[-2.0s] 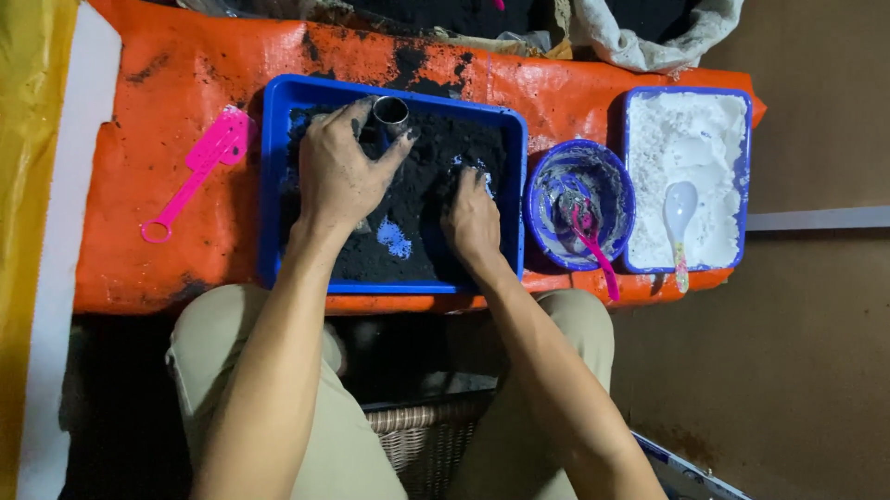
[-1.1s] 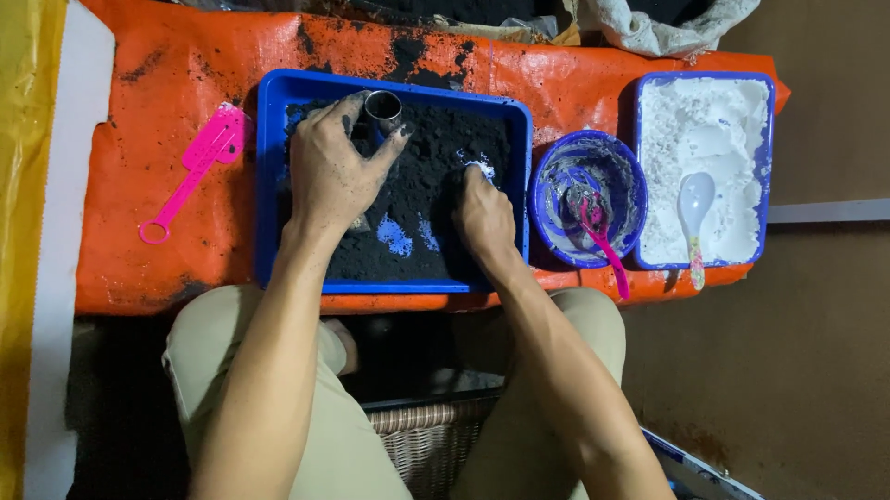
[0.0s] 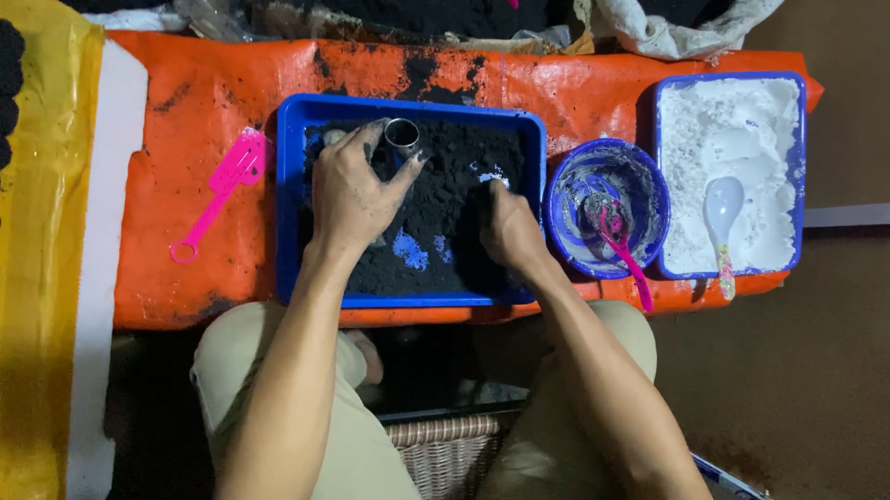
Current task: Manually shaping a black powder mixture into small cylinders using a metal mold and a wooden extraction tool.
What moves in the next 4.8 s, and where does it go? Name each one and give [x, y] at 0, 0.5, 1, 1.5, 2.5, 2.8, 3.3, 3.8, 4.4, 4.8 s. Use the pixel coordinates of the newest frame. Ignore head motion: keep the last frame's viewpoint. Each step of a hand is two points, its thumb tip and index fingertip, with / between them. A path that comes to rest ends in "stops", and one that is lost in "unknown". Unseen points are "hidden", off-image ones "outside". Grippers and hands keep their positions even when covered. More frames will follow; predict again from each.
metal tube mold: [399, 139] [405, 145] [385, 131] [385, 132] [382, 133] [381, 133] [379, 135] [385, 131] [386, 133] [394, 141]
left hand: [418, 160]/[396, 131] [425, 162]/[401, 135] [408, 148]/[385, 125] [407, 151]/[382, 126] [407, 153]/[379, 125] [402, 149]/[378, 125] [401, 152]/[379, 129] [404, 151]/[382, 130] [410, 157]/[387, 137] [417, 161]/[392, 143]
right hand: [481, 232]/[487, 196] [459, 201]/[482, 178] [414, 216]/[416, 185] [466, 206]/[468, 182] [471, 182]/[470, 165] [455, 175]/[459, 152] [420, 228]/[436, 175] [435, 220]/[446, 161] [453, 204]/[468, 174] [468, 235]/[498, 185]

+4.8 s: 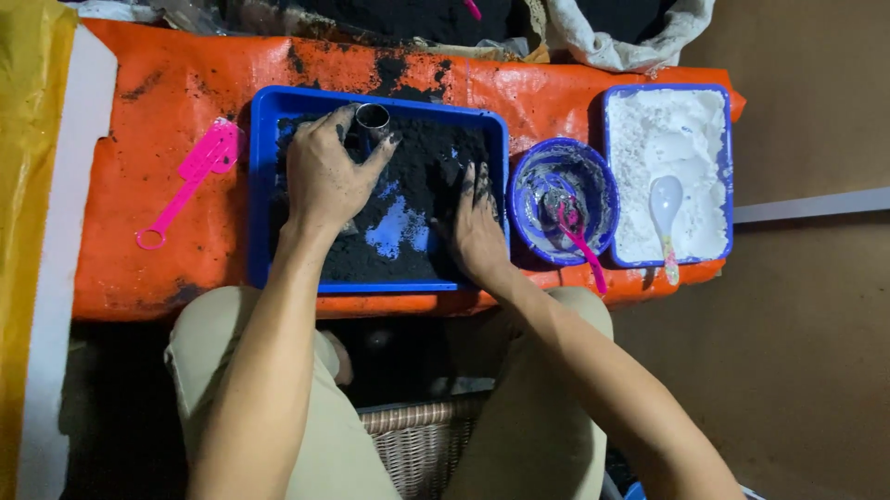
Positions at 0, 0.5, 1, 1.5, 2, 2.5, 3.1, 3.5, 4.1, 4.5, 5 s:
metal tube mold: [370, 122] [370, 120] [373, 123] [421, 162] [422, 194] stops
left hand: [391, 142]/[369, 125] [388, 137]/[365, 113] [397, 143]/[373, 117] [433, 180]/[421, 157] [431, 208]/[429, 181] stops
right hand: [439, 221]/[466, 172] [390, 194]/[417, 138] [419, 185]/[426, 150] [453, 180]/[453, 154] [445, 165]/[456, 163] [464, 188]/[461, 183] [463, 169]/[463, 180] [461, 161]/[460, 173] [456, 178]/[459, 186] [464, 173]/[463, 175] [432, 191]/[444, 148]

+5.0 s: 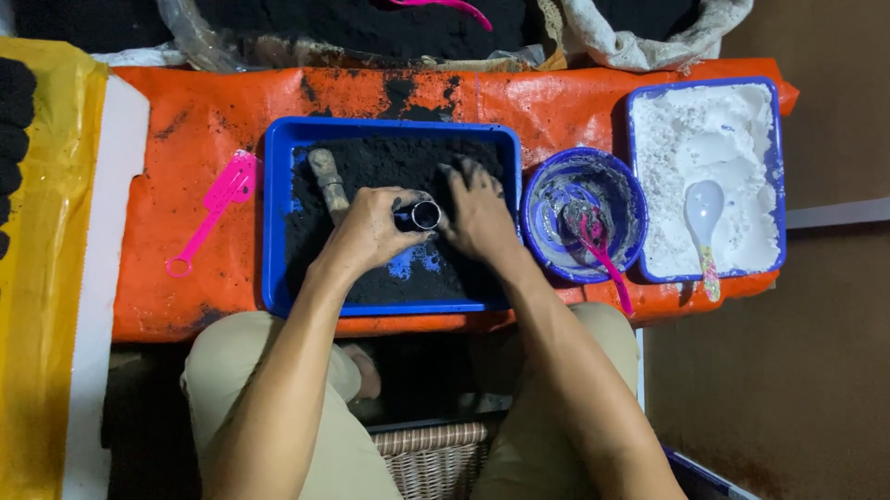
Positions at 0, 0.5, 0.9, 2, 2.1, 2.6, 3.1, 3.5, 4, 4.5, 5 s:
right hand: [439, 213]/[450, 168] [443, 193]/[453, 193] [463, 207]/[463, 196] [468, 207]/[471, 198] [468, 215]/[470, 198] [469, 208]/[466, 207] [476, 210]/[473, 206] [467, 211]/[467, 190] [456, 191]/[463, 186] [441, 205]/[434, 189] [447, 238]/[453, 206]

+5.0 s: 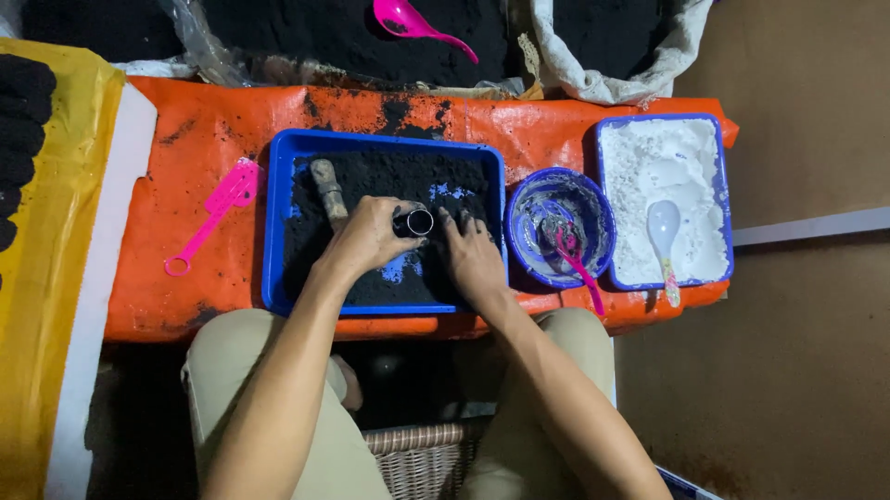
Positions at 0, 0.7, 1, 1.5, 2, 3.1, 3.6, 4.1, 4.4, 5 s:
left hand: [419, 240]/[419, 214] [403, 244]/[413, 219] [393, 235]/[409, 227] [385, 231]/[397, 226] [408, 241]/[414, 220] [425, 254]/[427, 225] [411, 252]/[419, 236] [407, 251]/[414, 234] [422, 249]/[421, 229] [418, 256]/[415, 233]
right hand: [440, 241]/[445, 212] [433, 235]/[430, 209] [445, 241]/[427, 213] [449, 239]/[425, 201] [450, 240]/[445, 214] [455, 215]/[454, 219] [452, 240]/[436, 222] [453, 246]/[432, 219] [452, 212]/[454, 185] [441, 205]/[462, 185]

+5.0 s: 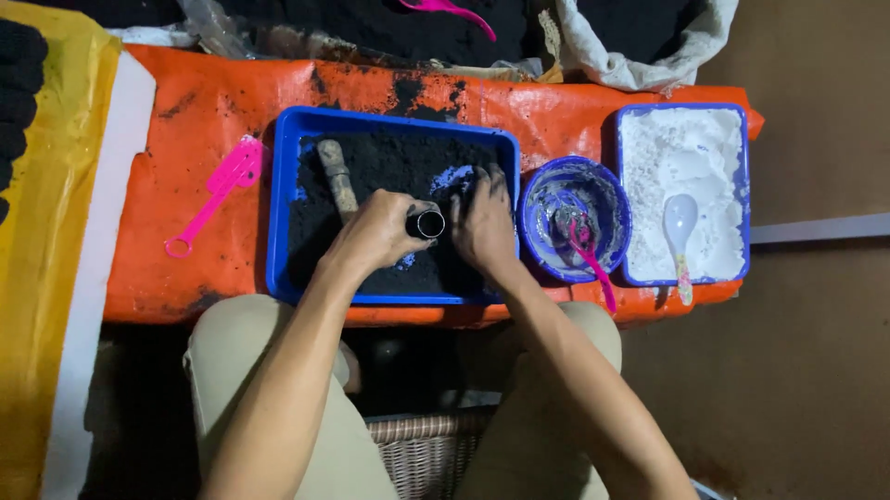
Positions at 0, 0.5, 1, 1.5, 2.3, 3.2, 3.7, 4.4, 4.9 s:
right hand: [453, 193]/[475, 172] [437, 219]/[443, 196] [446, 217]/[456, 188] [450, 203]/[460, 192] [450, 216]/[475, 194] [469, 200]/[471, 218] [468, 198]/[466, 212] [485, 198]/[470, 227] [478, 202]/[468, 197]

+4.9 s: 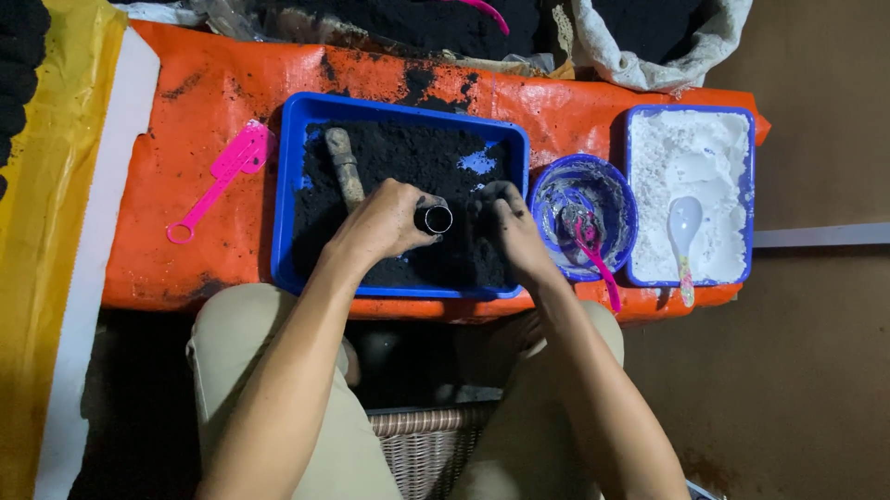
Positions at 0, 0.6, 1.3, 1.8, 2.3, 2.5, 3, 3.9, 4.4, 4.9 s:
metal tube mold: [434, 219] [432, 218] [433, 220] [437, 216] [436, 220] [432, 224] [429, 225] [429, 225] [444, 210] [421, 205]
wooden extraction rod: [346, 169] [346, 169] [346, 169] [347, 175] [482, 161] [490, 191] [472, 221] [441, 214] [455, 204] [440, 196]
left hand: [439, 241]/[439, 208] [416, 228]/[417, 223] [424, 245]/[427, 221] [411, 227]/[410, 207] [435, 233]/[430, 232] [431, 240]/[437, 225] [437, 241]/[442, 215] [442, 240]/[441, 229] [454, 219]/[443, 227] [456, 220]/[444, 224]
right hand: [491, 199]/[480, 193] [427, 224]/[444, 198] [446, 259]/[446, 211] [335, 164]/[348, 124] [479, 151]/[527, 117] [483, 203]/[519, 160] [481, 246]/[470, 191] [450, 214]/[459, 215] [465, 213]/[475, 206] [446, 214]/[454, 202]

